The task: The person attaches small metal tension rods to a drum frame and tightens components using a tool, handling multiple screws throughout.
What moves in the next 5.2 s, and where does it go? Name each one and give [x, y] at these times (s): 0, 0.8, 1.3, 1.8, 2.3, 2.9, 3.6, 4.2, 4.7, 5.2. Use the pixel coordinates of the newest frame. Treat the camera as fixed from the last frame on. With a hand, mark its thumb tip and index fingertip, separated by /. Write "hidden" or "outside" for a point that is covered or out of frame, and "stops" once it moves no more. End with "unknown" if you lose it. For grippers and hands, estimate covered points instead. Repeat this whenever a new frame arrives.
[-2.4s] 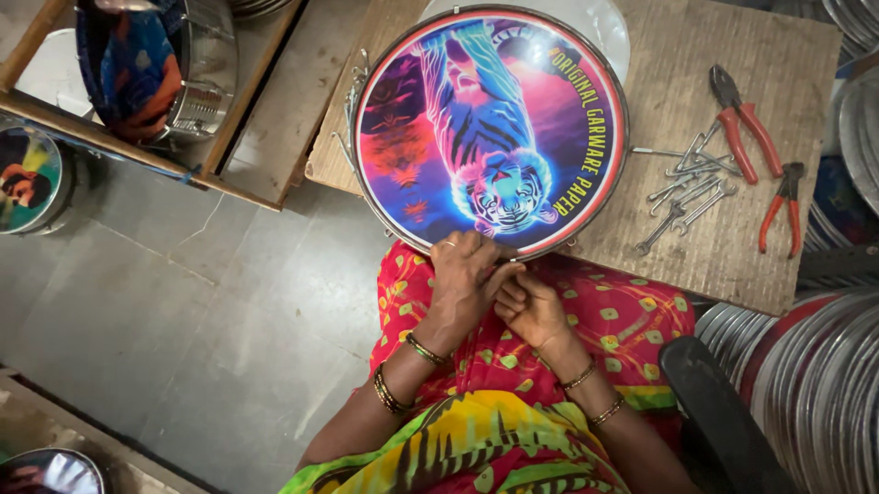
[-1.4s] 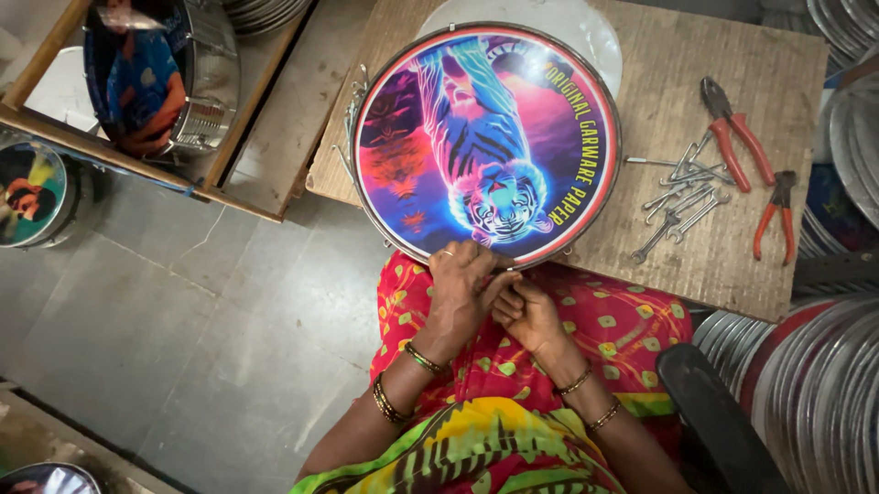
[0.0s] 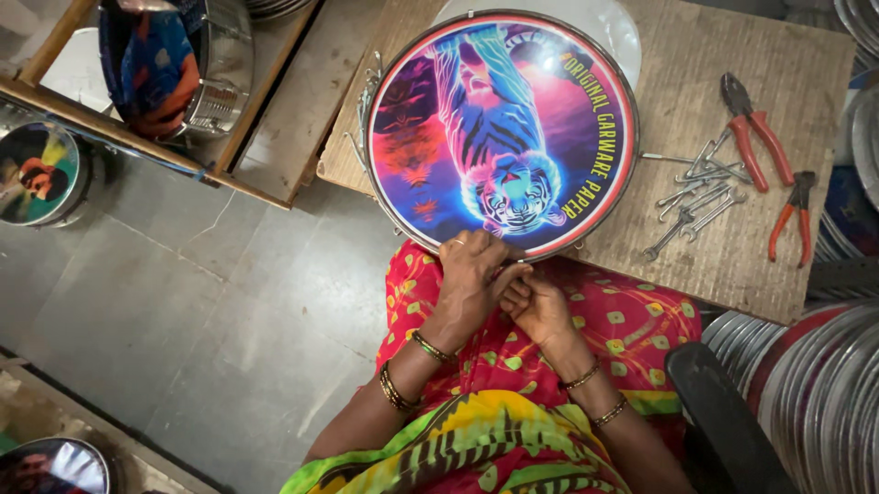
steel drum with tiger-print head: [501, 137] [500, 138] [502, 143] [497, 146] [492, 148] [485, 152] [510, 182] [532, 200] [520, 207] [506, 201]
hooked metal tension rod: hidden hidden hidden hidden hidden hidden [597, 243] [578, 235] [544, 210] [544, 160]
small metal nut: hidden hidden hidden hidden hidden hidden hidden [603, 261] [588, 235] [598, 181]
left hand: [527, 270]/[519, 257] [524, 267]/[510, 257] [528, 265]/[517, 254] [529, 260]/[516, 247] [532, 261]/[519, 250] [532, 264]/[520, 254] [501, 272]/[494, 226] [483, 289]/[469, 252] [485, 288]/[444, 197] [530, 174]/[498, 94]
right hand: [529, 272]/[530, 274] [530, 272]/[527, 272] [530, 262]/[528, 271] [534, 254]/[530, 256] [539, 250]/[532, 260] [543, 249]/[538, 261] [612, 256]/[595, 265] [590, 273]/[604, 279] [554, 248]/[599, 249] [547, 203]/[605, 205]

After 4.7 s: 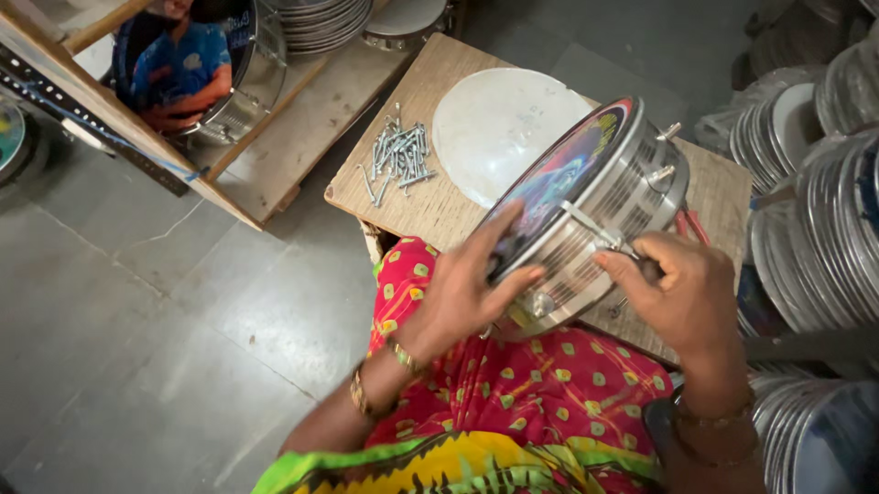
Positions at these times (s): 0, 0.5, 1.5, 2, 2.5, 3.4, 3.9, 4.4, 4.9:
steel drum with tiger-print head: [577, 220] [561, 216] [545, 198] [549, 203] [574, 207] [609, 180] [603, 189] [588, 215] [579, 225]
hooked metal tension rod: [592, 226] [598, 189] [570, 185] [565, 212] [567, 241] [596, 219] [598, 222] [595, 248] [586, 266]
small metal nut: [625, 248] [638, 210] [613, 193] [607, 221] [585, 247] [612, 224] [617, 228] [612, 256] [599, 272]
hooked metal tension rod: hidden hidden hidden hidden hidden [630, 236] [626, 227] [750, 153] [620, 131]
left hand: [539, 280]/[514, 204] [589, 196]/[568, 137] [561, 200]/[526, 146] [555, 229]/[524, 167] [573, 180]/[538, 120] [589, 150]/[585, 112] [595, 147]/[585, 103] [592, 181]/[584, 134] [581, 194]/[576, 145]
right hand: [598, 255]/[630, 262] [597, 221]/[639, 229] [602, 210]/[619, 186] [595, 222]/[609, 221] [585, 258]/[592, 240] [638, 247]/[638, 235] [635, 232]/[634, 228] [748, 151]/[776, 92] [614, 135]/[612, 79]

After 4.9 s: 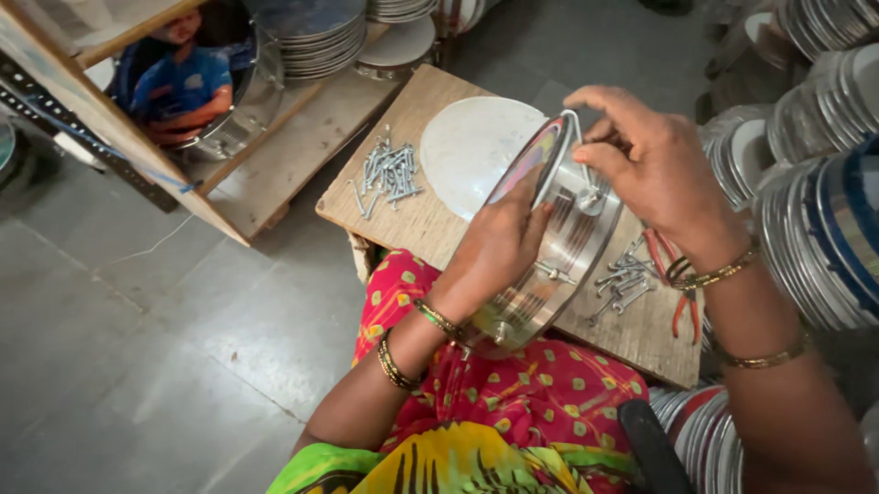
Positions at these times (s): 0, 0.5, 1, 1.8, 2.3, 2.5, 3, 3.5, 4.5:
steel drum with tiger-print head: [547, 233] [529, 235] [533, 229] [565, 212] [570, 206] [563, 205] [548, 226] [537, 232] [532, 232]
hooked metal tension rod: [554, 272] [548, 273] [551, 273] [544, 254] [549, 253] [549, 250] [545, 262] [547, 271] [551, 281]
small metal nut: [566, 277] [561, 280] [563, 277] [557, 260] [561, 258] [563, 256] [560, 267] [559, 275] [563, 286]
hooked metal tension rod: [581, 148] [574, 160] [564, 178] [562, 172] [566, 169] [568, 168] [560, 182] [560, 185] [565, 194]
small metal nut: hidden hidden hidden hidden hidden hidden [626, 206] [603, 203] [608, 213]
left hand: [548, 205]/[544, 161] [546, 210]/[532, 168] [546, 212]/[527, 149] [535, 193]/[524, 138] [538, 189]/[523, 135] [539, 191]/[526, 134] [533, 200]/[520, 143] [530, 210]/[513, 155] [537, 218]/[516, 162]
right hand: [576, 151]/[572, 102] [569, 167]/[556, 117] [573, 184]/[559, 156] [591, 265]/[593, 258] [579, 248]/[580, 244] [612, 233]/[610, 235] [621, 215]/[628, 195] [598, 212]/[611, 192] [618, 207]/[611, 203]

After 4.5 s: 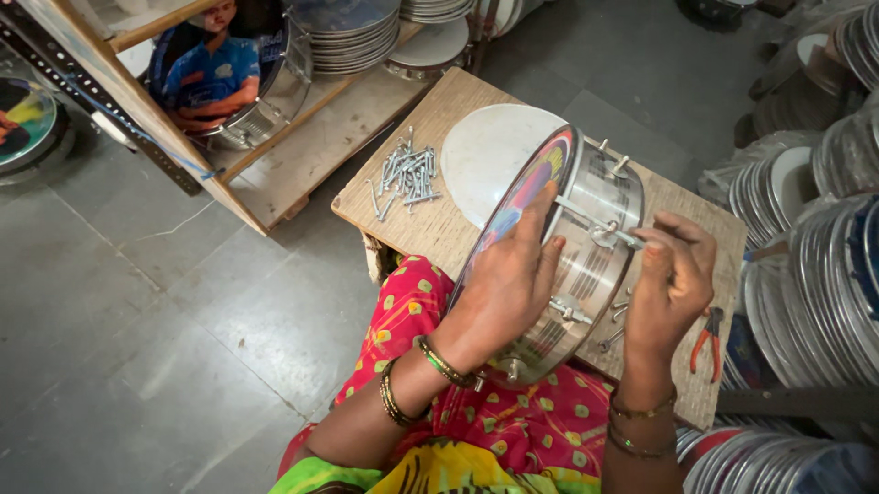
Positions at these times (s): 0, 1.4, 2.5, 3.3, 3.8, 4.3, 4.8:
small metal nut: [635, 243] [626, 243] [618, 242] stops
left hand: [559, 242]/[543, 181] [554, 246]/[543, 186] [550, 249]/[536, 188] stops
right hand: [647, 238]/[638, 232] [627, 248]/[637, 239] [621, 245]/[624, 241] [628, 243]/[629, 234] [616, 247]/[624, 240] [622, 246]/[622, 235] [661, 281]/[629, 245]

